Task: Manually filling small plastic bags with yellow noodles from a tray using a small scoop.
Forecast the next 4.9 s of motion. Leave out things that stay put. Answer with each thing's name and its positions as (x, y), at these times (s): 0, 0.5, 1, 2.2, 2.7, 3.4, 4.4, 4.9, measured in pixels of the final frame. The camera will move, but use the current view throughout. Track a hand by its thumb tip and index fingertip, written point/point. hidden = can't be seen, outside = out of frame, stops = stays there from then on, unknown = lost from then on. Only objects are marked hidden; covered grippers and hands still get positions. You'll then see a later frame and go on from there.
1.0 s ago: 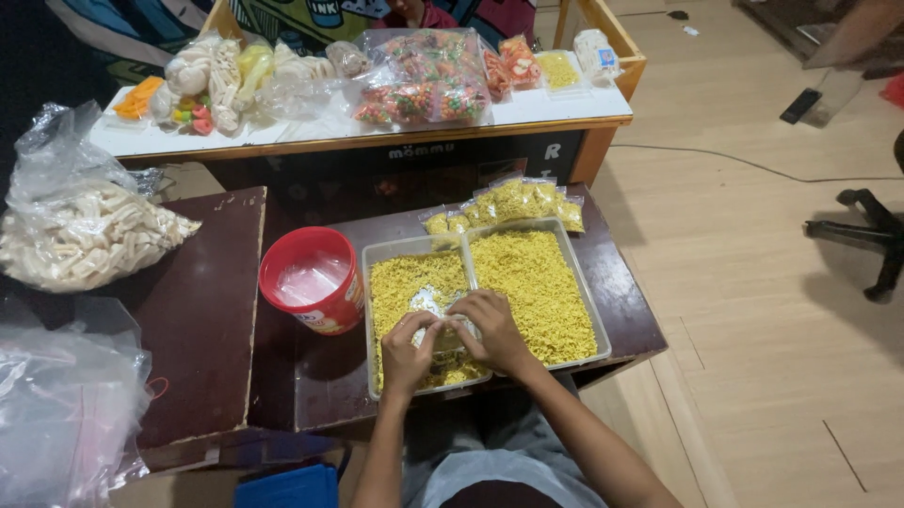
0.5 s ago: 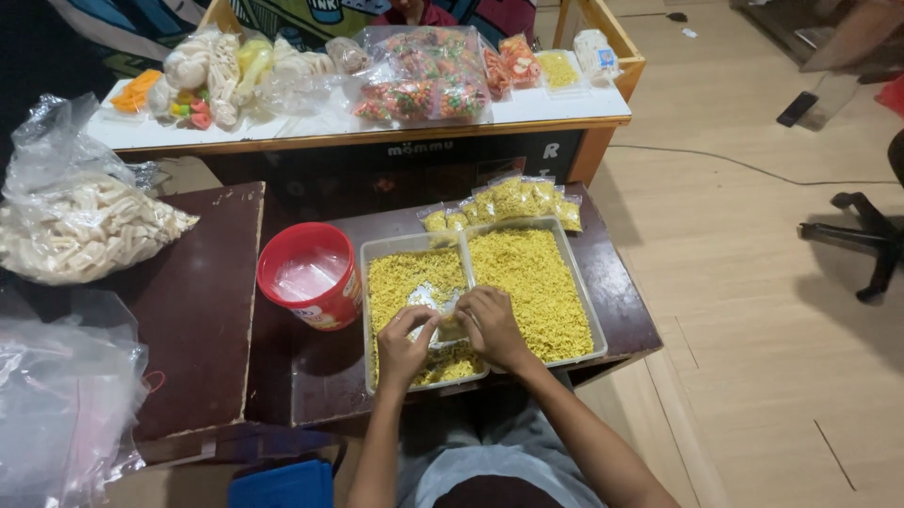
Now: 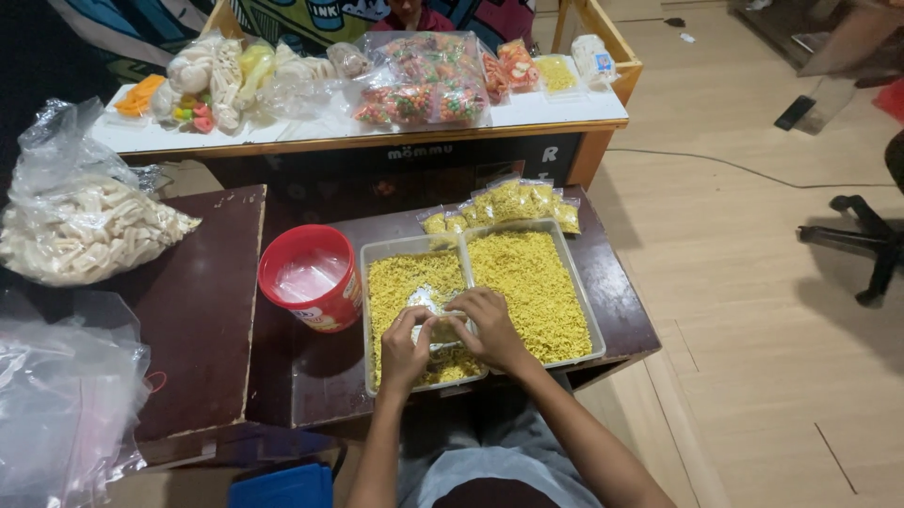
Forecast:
small clear bag of yellow noodles: (444, 334) (445, 337) (443, 334) (447, 336) (447, 334) (450, 228) (438, 228) (438, 228)
left hand: (435, 319)/(435, 320) (441, 321)/(441, 321) (430, 318)/(433, 319) (434, 321)/(427, 326) (422, 314)/(418, 327) (421, 313)/(411, 322) (381, 300)/(376, 305) (307, 283)/(310, 278)
right hand: (447, 320)/(447, 313) (451, 322)/(451, 320) (451, 318)/(453, 319) (457, 310)/(468, 314) (460, 305)/(467, 311) (444, 247)/(461, 232) (425, 311)/(432, 293) (418, 327)/(423, 320)

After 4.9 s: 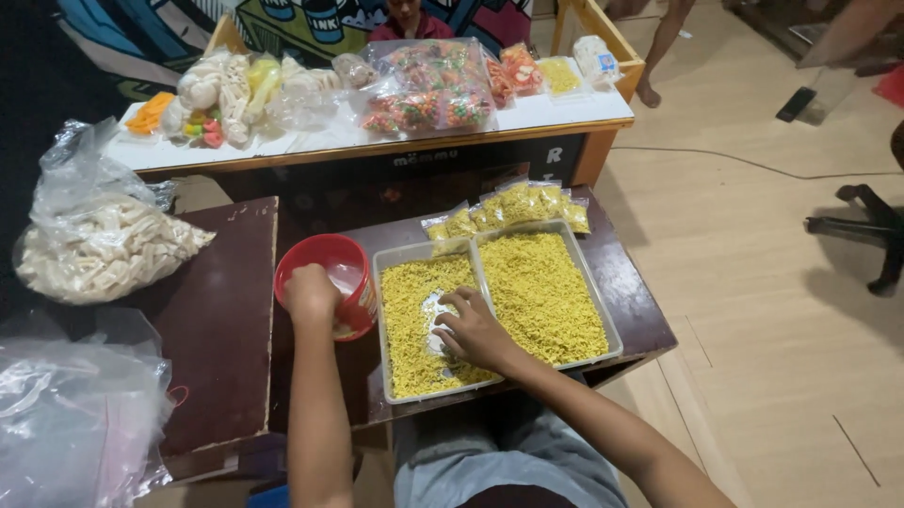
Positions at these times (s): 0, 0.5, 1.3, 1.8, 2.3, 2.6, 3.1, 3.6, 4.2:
small clear plastic bag: hidden (342, 273) (443, 334) (435, 330) (438, 329) (435, 329) (436, 325) (441, 342) (444, 345)
left hand: (322, 290)/(325, 285) (329, 277)/(326, 268) (440, 340)/(425, 324) (408, 330)/(397, 310) (419, 331)/(415, 313) (415, 329)/(413, 314) (411, 325)/(381, 303) (461, 355)/(437, 311) (460, 348)/(440, 312)
right hand: (435, 331)/(440, 324) (439, 326)/(441, 319) (447, 316)/(446, 302) (448, 316)/(449, 292) (453, 311)/(454, 289) (449, 313)/(449, 293) (452, 306)/(451, 291) (441, 326)/(444, 312) (441, 333)/(439, 334)

